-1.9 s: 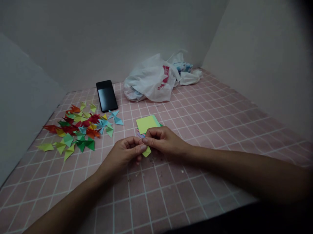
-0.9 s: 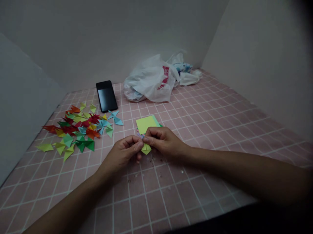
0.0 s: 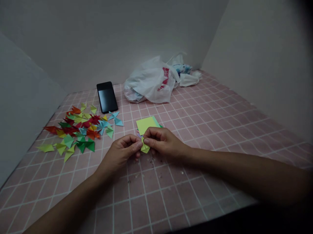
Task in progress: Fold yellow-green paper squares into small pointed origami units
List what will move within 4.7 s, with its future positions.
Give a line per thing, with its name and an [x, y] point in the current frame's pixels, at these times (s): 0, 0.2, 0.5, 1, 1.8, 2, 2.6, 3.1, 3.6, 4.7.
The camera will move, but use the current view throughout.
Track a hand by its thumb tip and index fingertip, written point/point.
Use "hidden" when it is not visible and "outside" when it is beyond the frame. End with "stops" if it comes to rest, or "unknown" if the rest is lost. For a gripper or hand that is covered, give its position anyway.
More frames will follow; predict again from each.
folded yellow-green paper: [145, 147] [145, 147] [145, 147] [146, 150] [142, 143] [142, 139] [141, 148] [141, 150] [141, 143] [141, 147]
left hand: [145, 142]/[140, 146] [146, 142]/[141, 146] [146, 141]/[142, 146] [148, 144]/[144, 146] [141, 141]/[140, 148] [140, 141]/[139, 146] [139, 140]/[139, 138] [135, 135]/[133, 144] [141, 142]/[140, 147] [142, 141]/[140, 147]
right hand: [142, 141]/[146, 144] [142, 141]/[147, 145] [142, 140]/[146, 144] [141, 140]/[149, 146] [142, 139]/[148, 145] [141, 144]/[148, 146] [142, 145]/[146, 150] stops

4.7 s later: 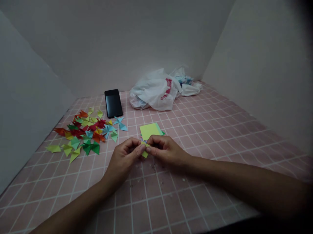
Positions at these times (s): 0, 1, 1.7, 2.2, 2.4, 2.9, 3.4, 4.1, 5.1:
folded yellow-green paper: [145, 151] [146, 146] [147, 149] [144, 147] [144, 147] [145, 144] [146, 148] [147, 151] [147, 150]
left hand: [146, 146]/[143, 151] [144, 149]/[143, 153] [144, 144]/[144, 150] [145, 142]/[142, 143] [144, 143]/[142, 141] [148, 147]/[144, 141] [147, 147]/[144, 147] [146, 148]/[143, 147] [142, 148]/[142, 148]
right hand: [144, 149]/[149, 153] [147, 147]/[149, 148] [147, 142]/[150, 147] [148, 143]/[144, 142] [147, 146]/[144, 142] [148, 145]/[148, 141] [145, 147]/[148, 145] [147, 149]/[150, 145] [149, 148]/[149, 144]

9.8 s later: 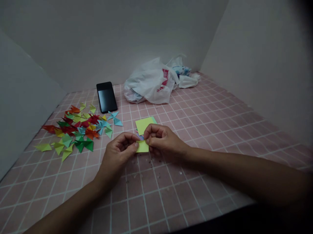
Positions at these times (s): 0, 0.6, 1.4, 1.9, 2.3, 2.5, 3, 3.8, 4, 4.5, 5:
left hand: [140, 143]/[139, 141] [138, 145]/[138, 144] [139, 142]/[138, 144] [142, 143]/[140, 141] [143, 142]/[141, 143] [143, 142]/[142, 144] [143, 142]/[141, 148] [142, 145]/[142, 140] [141, 145]/[141, 142] stops
right hand: [147, 144]/[146, 139] [146, 146]/[146, 140] [146, 146]/[146, 143] [144, 142]/[145, 140] [145, 144]/[145, 141] [145, 143]/[145, 140] [143, 139]/[144, 140] stops

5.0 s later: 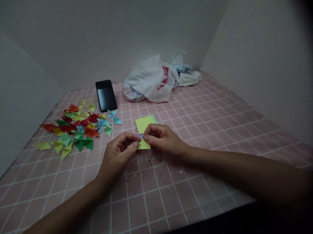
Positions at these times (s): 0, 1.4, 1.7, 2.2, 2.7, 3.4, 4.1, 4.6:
folded yellow-green paper: [144, 145] [144, 146] [143, 147] [144, 149] [138, 139] [142, 141] [144, 140] [144, 136]
left hand: [139, 141]/[140, 141] [140, 140]/[140, 138] [141, 141]/[139, 137] [143, 143]/[139, 149] [142, 143]/[136, 145] [142, 139]/[138, 139] [141, 140]/[139, 137] [140, 141]/[138, 134]

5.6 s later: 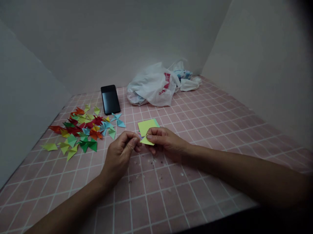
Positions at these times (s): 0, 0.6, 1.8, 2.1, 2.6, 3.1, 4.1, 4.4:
folded yellow-green paper: [146, 141] [145, 143] [146, 148] [145, 147] [145, 146] [144, 147] [145, 146] [145, 145]
left hand: [138, 138]/[139, 142] [143, 141]/[140, 143] stops
right hand: [145, 137]/[150, 142] [145, 141]/[150, 141] [149, 144]/[147, 148] [149, 144]/[147, 149] [145, 139]/[148, 143] [144, 144]/[147, 146] [146, 141]/[148, 145] [146, 140]/[148, 144]

